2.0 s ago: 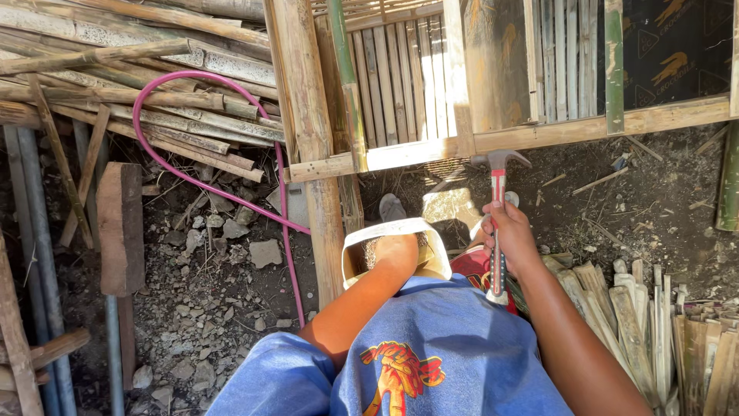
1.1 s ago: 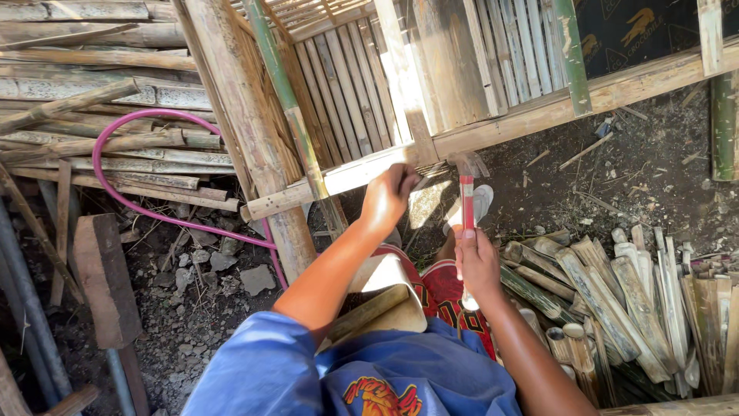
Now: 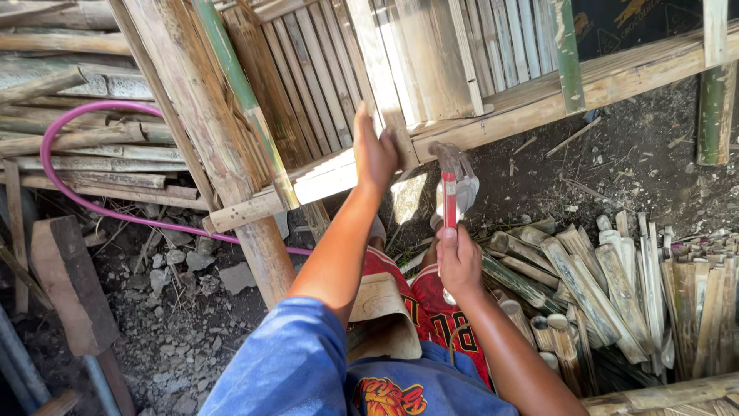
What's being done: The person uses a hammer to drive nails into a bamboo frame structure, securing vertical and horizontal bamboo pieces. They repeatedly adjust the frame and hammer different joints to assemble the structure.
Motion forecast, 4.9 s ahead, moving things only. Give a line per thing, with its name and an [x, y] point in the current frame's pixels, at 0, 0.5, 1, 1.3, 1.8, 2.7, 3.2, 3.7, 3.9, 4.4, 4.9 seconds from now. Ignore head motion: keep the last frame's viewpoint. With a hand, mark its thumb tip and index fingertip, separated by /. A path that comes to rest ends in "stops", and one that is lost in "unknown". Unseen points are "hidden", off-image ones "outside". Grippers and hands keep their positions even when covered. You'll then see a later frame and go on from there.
red-handled claw hammer: [450, 208] [481, 220] [446, 210] [484, 240] [454, 226] [388, 219] [367, 217] [340, 222] [327, 222] [347, 245] [339, 208]
left hand: [382, 124]/[367, 100] [401, 121]/[392, 129] [401, 117]/[395, 124] [403, 121]/[394, 126] [341, 321]/[358, 314] [321, 318]/[319, 306] [276, 218]/[269, 213] [296, 195]/[282, 196] [299, 193]/[287, 194] [301, 203]/[284, 206] [305, 205]/[285, 205]
right hand: [450, 229]/[439, 239] [469, 246]/[447, 246] [440, 226]/[440, 210] [464, 247]/[450, 238] [456, 251]/[450, 260] [398, 239]/[405, 241] [378, 234]/[389, 238] [351, 242]/[360, 246] [334, 238]/[357, 241] [344, 275]/[347, 257] [355, 221]/[366, 217]

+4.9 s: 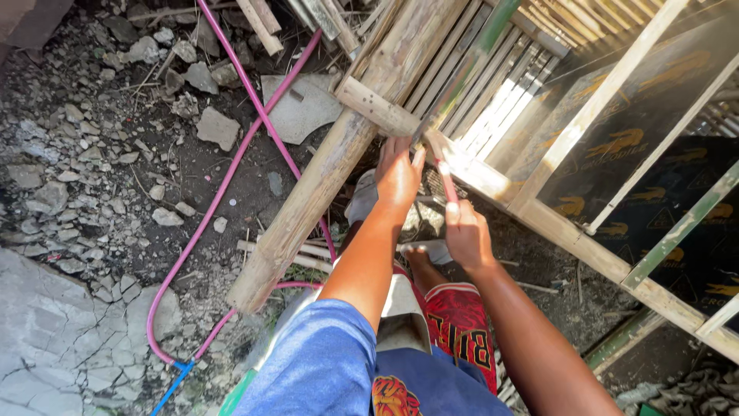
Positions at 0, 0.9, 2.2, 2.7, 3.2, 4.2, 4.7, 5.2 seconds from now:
red-handled claw hammer: [447, 185] [625, 353] outside outside outside outside outside outside
bundle of split bamboo slats: hidden outside outside outside outside outside outside [731, 212]
left hand: [426, 155]/[412, 138] [643, 320]/[647, 296] outside outside outside outside outside outside
right hand: [453, 206]/[454, 211] [618, 374]/[595, 368] outside outside outside outside outside outside

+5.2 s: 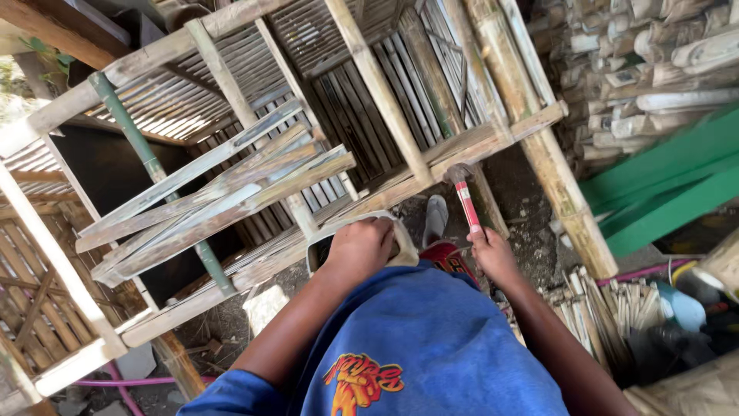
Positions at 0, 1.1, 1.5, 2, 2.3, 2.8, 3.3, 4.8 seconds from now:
red-handled claw hammer: [470, 211] [561, 155] [553, 157] [524, 168] [523, 165] [551, 157] [563, 148] [544, 160]
short greenish bamboo piece: [414, 278] [414, 278] [414, 278] [414, 278] [428, 270] [489, 240] [508, 242] [468, 156]
left hand: [391, 234]/[388, 230] [430, 181]/[412, 186] [429, 182]/[409, 189] [430, 182]/[409, 189] [429, 182]/[408, 189] [478, 245]/[469, 242] [497, 273]/[482, 265] [465, 167]/[462, 144]
right hand: [473, 228]/[469, 242] [565, 160]/[555, 173] [556, 162]/[547, 175] [545, 186]/[539, 167] [546, 184]/[538, 161] [559, 174]/[556, 161] [568, 164]/[564, 159] [551, 169]/[537, 169]

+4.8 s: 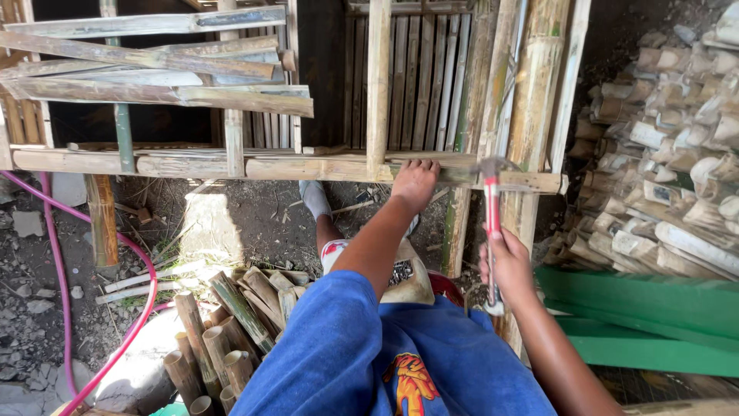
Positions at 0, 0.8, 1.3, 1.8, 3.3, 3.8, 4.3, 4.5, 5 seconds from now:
red-handled claw hammer: [493, 220] [431, 187] [494, 219] [376, 188] [422, 205] [500, 232] [493, 246] [486, 244] [487, 251]
right hand: [492, 233]/[482, 224] [438, 192]/[422, 198] [498, 226]/[478, 229] [390, 210]/[396, 192] [431, 234]/[438, 207] [495, 261]/[495, 246] [487, 271]/[487, 258] [482, 271]/[483, 259] [484, 278]/[489, 264]

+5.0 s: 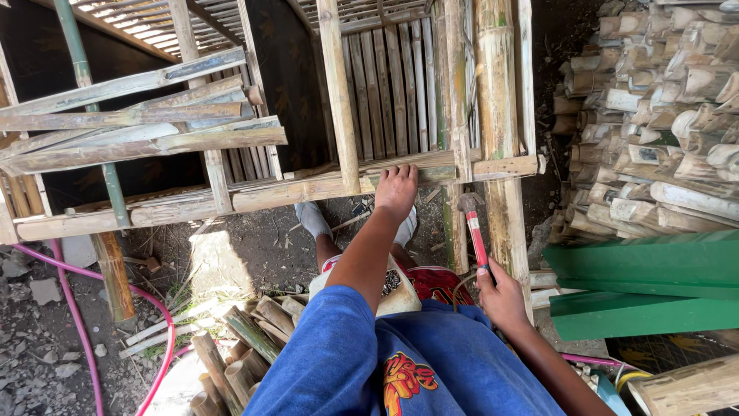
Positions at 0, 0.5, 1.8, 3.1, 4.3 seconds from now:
red-handled claw hammer: [478, 245] [481, 247] [493, 235] [487, 241] [491, 231]
left hand: [407, 186]/[411, 165] [406, 187]/[410, 165] [344, 268]/[338, 259] [465, 170]/[473, 168] [466, 157]/[462, 156]
right hand: [478, 273]/[482, 258] [480, 273]/[482, 261] [490, 264]/[490, 256] [483, 257]/[474, 257] [486, 242]/[475, 244]

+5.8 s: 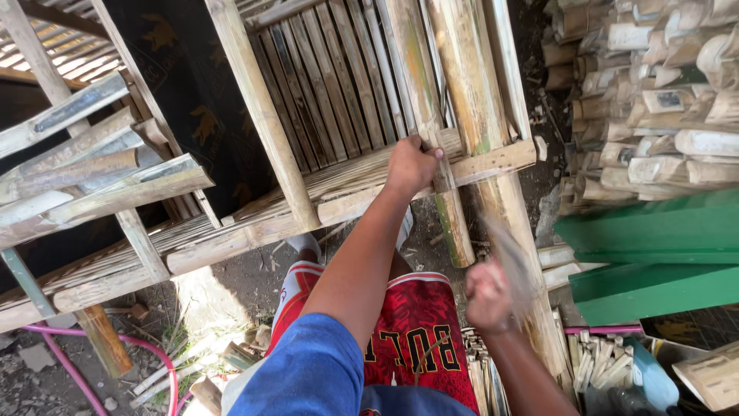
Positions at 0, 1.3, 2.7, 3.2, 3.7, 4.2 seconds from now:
red-handled claw hammer: [502, 272] [395, 264] [348, 250] [365, 240] [359, 256] [371, 248]
left hand: [443, 147]/[430, 148] [240, 367]/[234, 362] [305, 217]/[302, 210] [288, 210]/[285, 192] [304, 148]/[305, 157] [300, 147]/[298, 149]
right hand: [487, 272]/[473, 269] [405, 290]/[415, 283] [353, 274]/[361, 276] [368, 263]/[369, 272] [360, 285]/[364, 270] [369, 279]/[369, 278]

